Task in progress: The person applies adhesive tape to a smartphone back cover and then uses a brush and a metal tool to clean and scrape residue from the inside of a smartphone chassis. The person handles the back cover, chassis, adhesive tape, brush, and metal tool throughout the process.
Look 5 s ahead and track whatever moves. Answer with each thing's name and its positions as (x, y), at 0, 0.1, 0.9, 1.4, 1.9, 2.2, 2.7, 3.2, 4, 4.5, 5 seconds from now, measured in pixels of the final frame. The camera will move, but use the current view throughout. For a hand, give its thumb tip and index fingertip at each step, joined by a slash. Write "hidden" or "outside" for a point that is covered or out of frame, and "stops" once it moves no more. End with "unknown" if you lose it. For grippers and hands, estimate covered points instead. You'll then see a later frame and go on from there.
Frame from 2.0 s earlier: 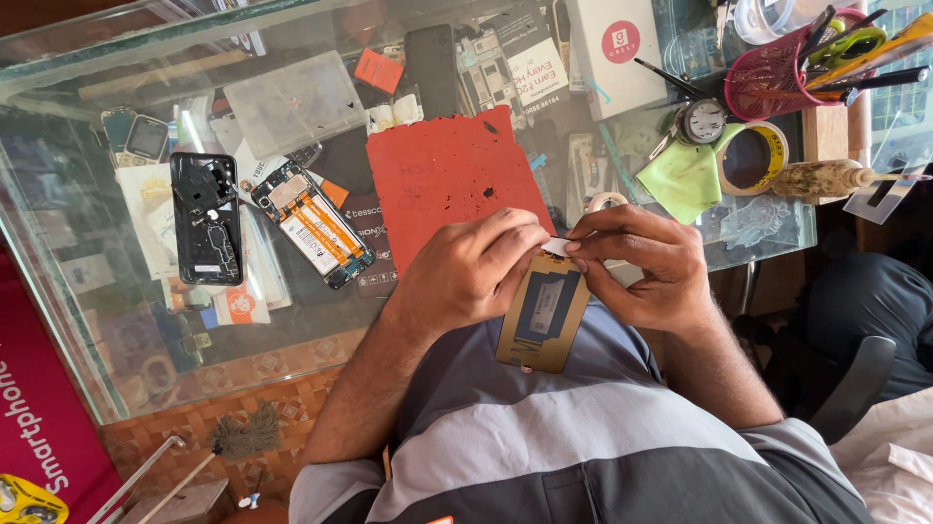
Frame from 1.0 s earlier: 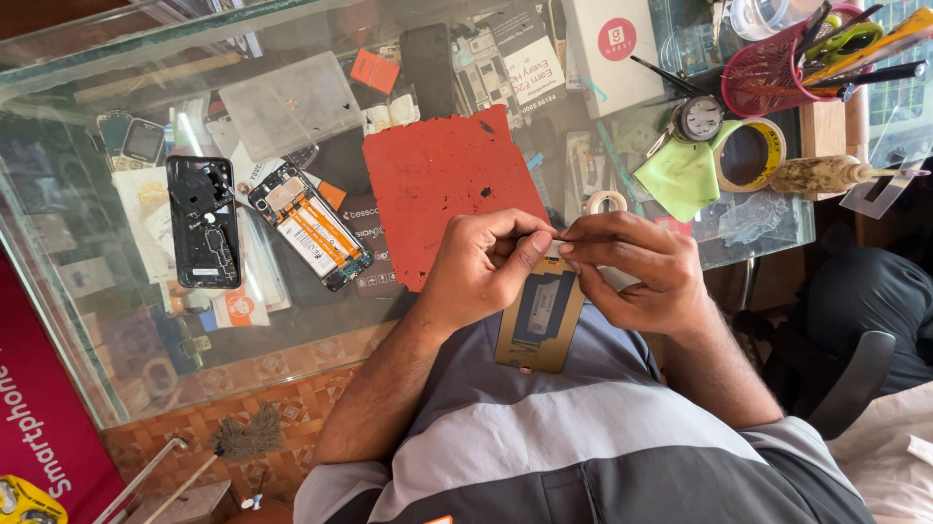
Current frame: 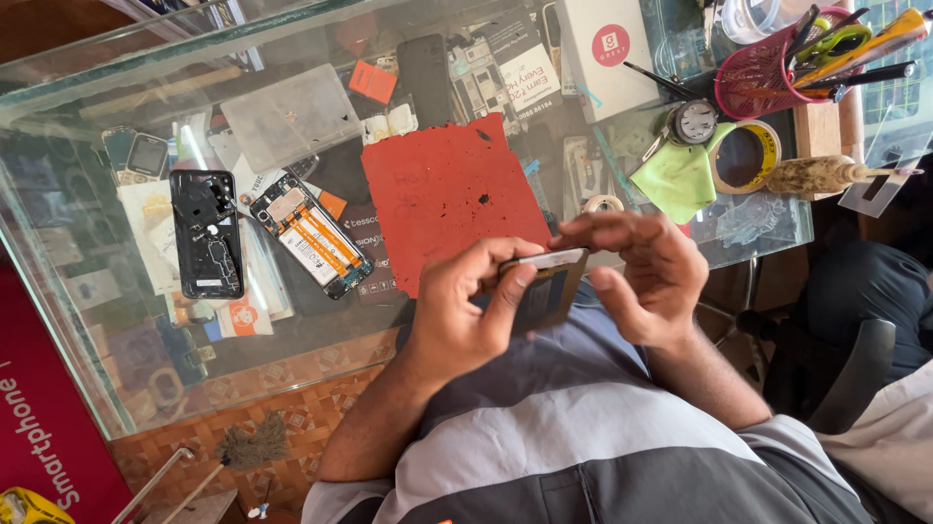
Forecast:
gold-backed phone panel: (542, 291) (551, 277) (553, 300) (551, 293) (571, 295) (569, 295) (572, 289) (562, 274) (546, 288) (545, 307) (531, 303)
left hand: (528, 269)/(532, 255) (537, 283)/(532, 255) (542, 307)/(541, 284) (541, 307)/(531, 274) (544, 314)/(552, 304) (547, 309)/(539, 299) (531, 308)/(552, 297) (538, 291)/(547, 272) (535, 280)/(513, 261) (533, 289)/(513, 272) (513, 306)/(497, 297)
right hand: (594, 271)/(601, 235) (567, 286)/(576, 229) (594, 288)/(576, 278) (593, 270)/(607, 278) (591, 271)/(606, 283) (585, 283)/(613, 279) (589, 287)/(585, 291) (574, 307)/(558, 289) (560, 289)/(581, 239) (583, 270)/(572, 271) (564, 278)/(557, 274)

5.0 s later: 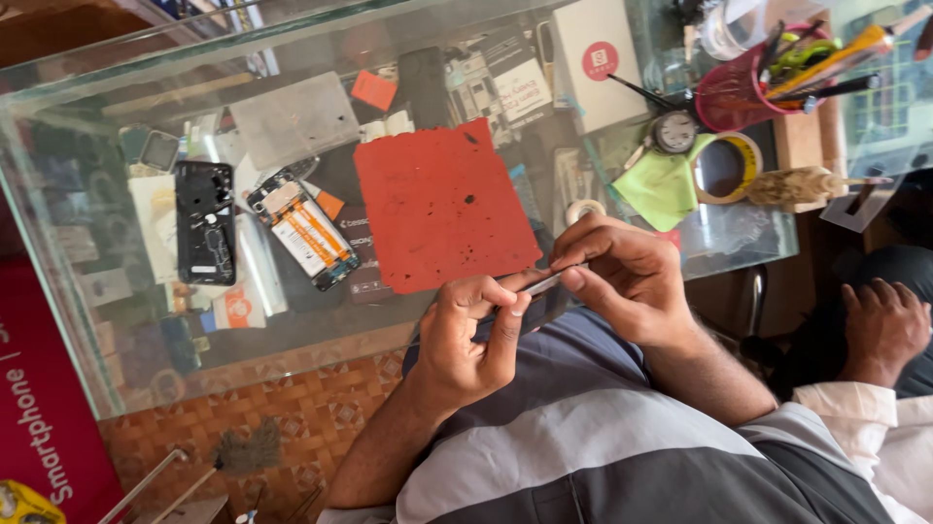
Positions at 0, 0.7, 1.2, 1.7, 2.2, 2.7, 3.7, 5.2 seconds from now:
gold-backed phone panel: (535, 298) (540, 304) (546, 317) (545, 320) (541, 320) (544, 320) (548, 315) (553, 317)
left hand: (517, 302)/(500, 292) (528, 297)/(502, 274) (523, 278)/(501, 252) (526, 289)/(514, 236) (521, 280)/(533, 251) (529, 276)/(541, 248) (536, 266)/(550, 241) (552, 275)/(563, 246)
right hand: (568, 274)/(561, 270) (576, 272)/(572, 259) (586, 259)/(571, 255) (586, 267)/(579, 243) (578, 259)/(572, 240) (578, 265)/(575, 238) (597, 276)/(586, 254) (592, 234)/(593, 231)

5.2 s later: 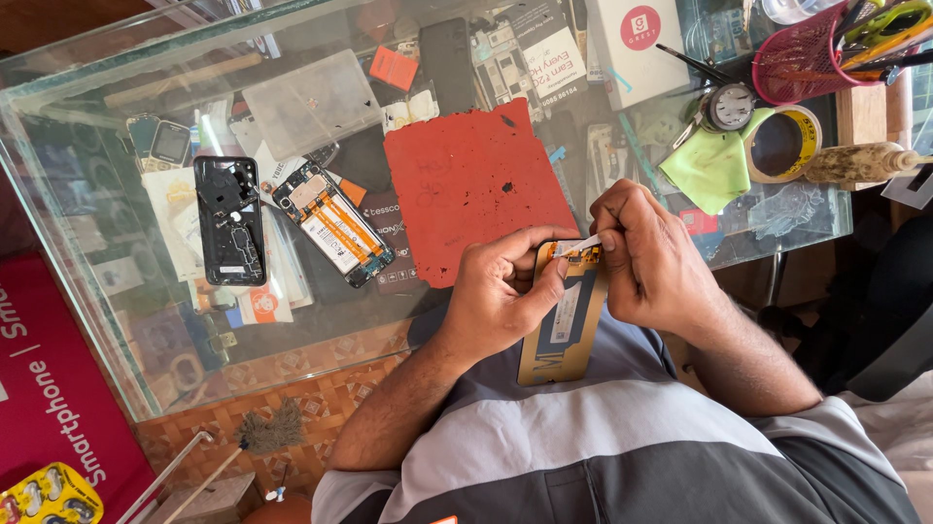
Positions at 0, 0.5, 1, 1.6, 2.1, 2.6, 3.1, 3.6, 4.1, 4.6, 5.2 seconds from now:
gold-backed phone panel: (563, 313) (559, 314) (560, 315) (559, 318) (591, 295) (560, 308) (565, 309) (567, 303) (540, 284) (520, 267) (484, 217)
left hand: (562, 269)/(574, 239) (562, 265)/(573, 236) (566, 264)/(576, 238) (567, 269)/(576, 245) (568, 306)/(567, 291) (545, 292)/(543, 257) (562, 312)/(565, 296) (552, 308)/(562, 296) (515, 268)/(530, 257) (488, 234)/(495, 216) (468, 173)/(451, 150)
right hand: (605, 227)/(607, 223) (581, 261)/(588, 251) (580, 251)/(591, 239) (587, 274)/(583, 258) (592, 315)/(611, 266) (611, 293)/(611, 271) (597, 288)/(622, 284) (594, 292)/(613, 281) (570, 270)/(574, 256) (604, 223)/(589, 210) (622, 228)/(637, 182)

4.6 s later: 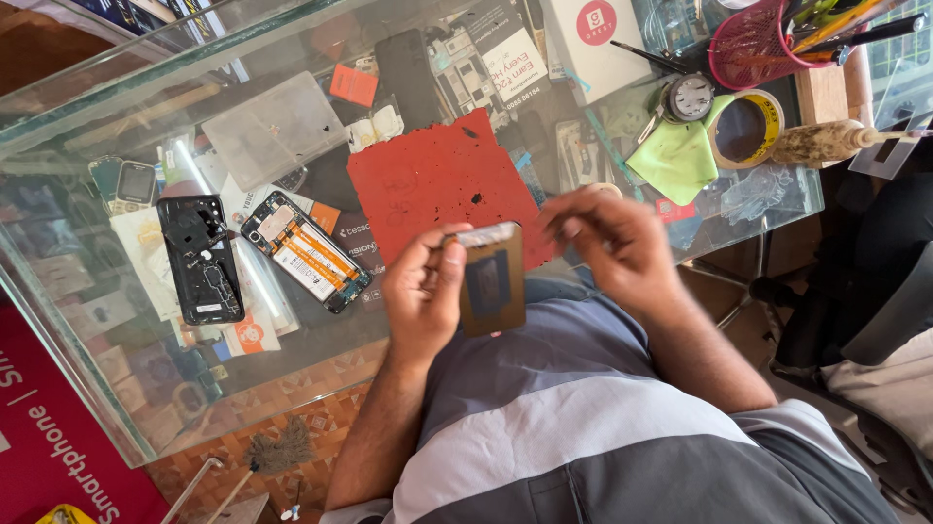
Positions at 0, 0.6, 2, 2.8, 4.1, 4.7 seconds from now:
gold-backed phone panel: (490, 279) (453, 231) (437, 221) (444, 231) stops
small white tape roll: (605, 191) (599, 203) (514, 259) (572, 191) (589, 165) (589, 165)
left hand: (457, 249)/(463, 229) (434, 188)/(416, 166) (498, 268)/(511, 247) (500, 246)/(401, 203) (496, 252)/(412, 194) (497, 254)/(415, 192)
right hand: (571, 225)/(554, 215) (592, 226)/(601, 180) (545, 267)/(532, 258) (554, 188)/(555, 159) (434, 186)/(436, 178) (433, 188)/(441, 180)

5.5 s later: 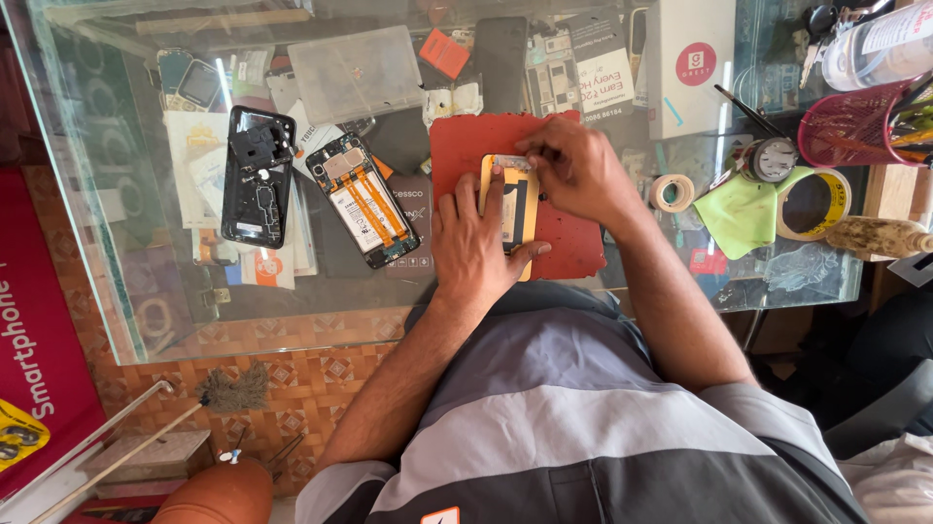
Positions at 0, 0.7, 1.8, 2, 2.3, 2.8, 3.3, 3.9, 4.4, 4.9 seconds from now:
gold-backed phone panel: (509, 213) (510, 203) (602, 163) (682, 162) (671, 122) (647, 91) (640, 91) stops
phone chassis with orange flex cables: (363, 201) (363, 201) (364, 177) (364, 183) (369, 183) (404, 213) (469, 217) (479, 221) (499, 241) (488, 238)
left hand: (549, 249)/(494, 169) (522, 238)/(487, 176) (405, 197)/(334, 166) (401, 203)/(340, 172) (404, 207)/(342, 173) (410, 236)/(386, 178) (433, 222)/(468, 171) (426, 195)/(497, 178) (442, 221)/(518, 186) (443, 242)/(483, 180)
right hand: (535, 162)/(523, 150) (524, 183)/(534, 161) (619, 220)/(627, 176) (674, 220)/(702, 187) (665, 181)/(692, 147) (659, 142)/(672, 100) (685, 130)/(674, 105) (721, 126)/(728, 106) (689, 181)/(697, 157) (632, 199)/(624, 197)

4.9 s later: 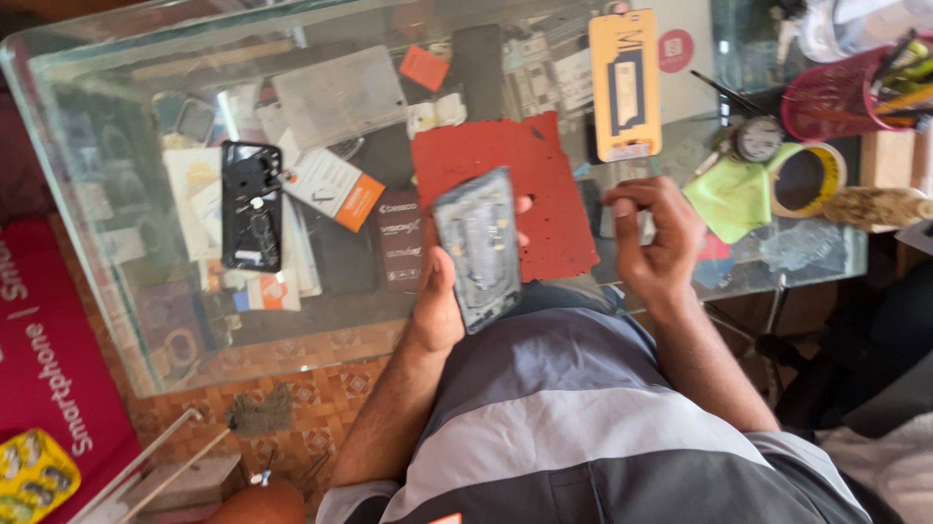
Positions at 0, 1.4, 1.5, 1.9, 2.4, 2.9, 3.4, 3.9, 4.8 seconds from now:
phone chassis with orange flex cables: (480, 250) (476, 215) (476, 215) (476, 213) (476, 213) (476, 213) (473, 212) stops
crusty glue bottle with nozzle: (878, 207) (878, 207) (878, 207) (878, 207) (878, 207) (878, 207) (878, 207) (911, 194) (528, 192)
black tweezers: (725, 92) (725, 92) (725, 92) (725, 92) (725, 92) (724, 67) outside (918, 234) (546, 179)
small silver metal tool: (711, 157) (722, 153) (715, 157) (720, 161) (717, 172) (712, 150) (707, 130) stops
left hand: (436, 259)/(471, 194) (474, 184)/(464, 148) (475, 183)/(465, 147) (474, 184)/(466, 151) (476, 181)/(467, 149) (473, 182)/(465, 148) (469, 183)/(463, 147) stops
right hand: (625, 197)/(617, 196) (721, 158)/(730, 162) (724, 166)/(735, 167) (705, 151)/(723, 166) (712, 160)/(721, 162) (740, 72)/(743, 67) outside (880, 208)/outside (524, 208)/(544, 181)

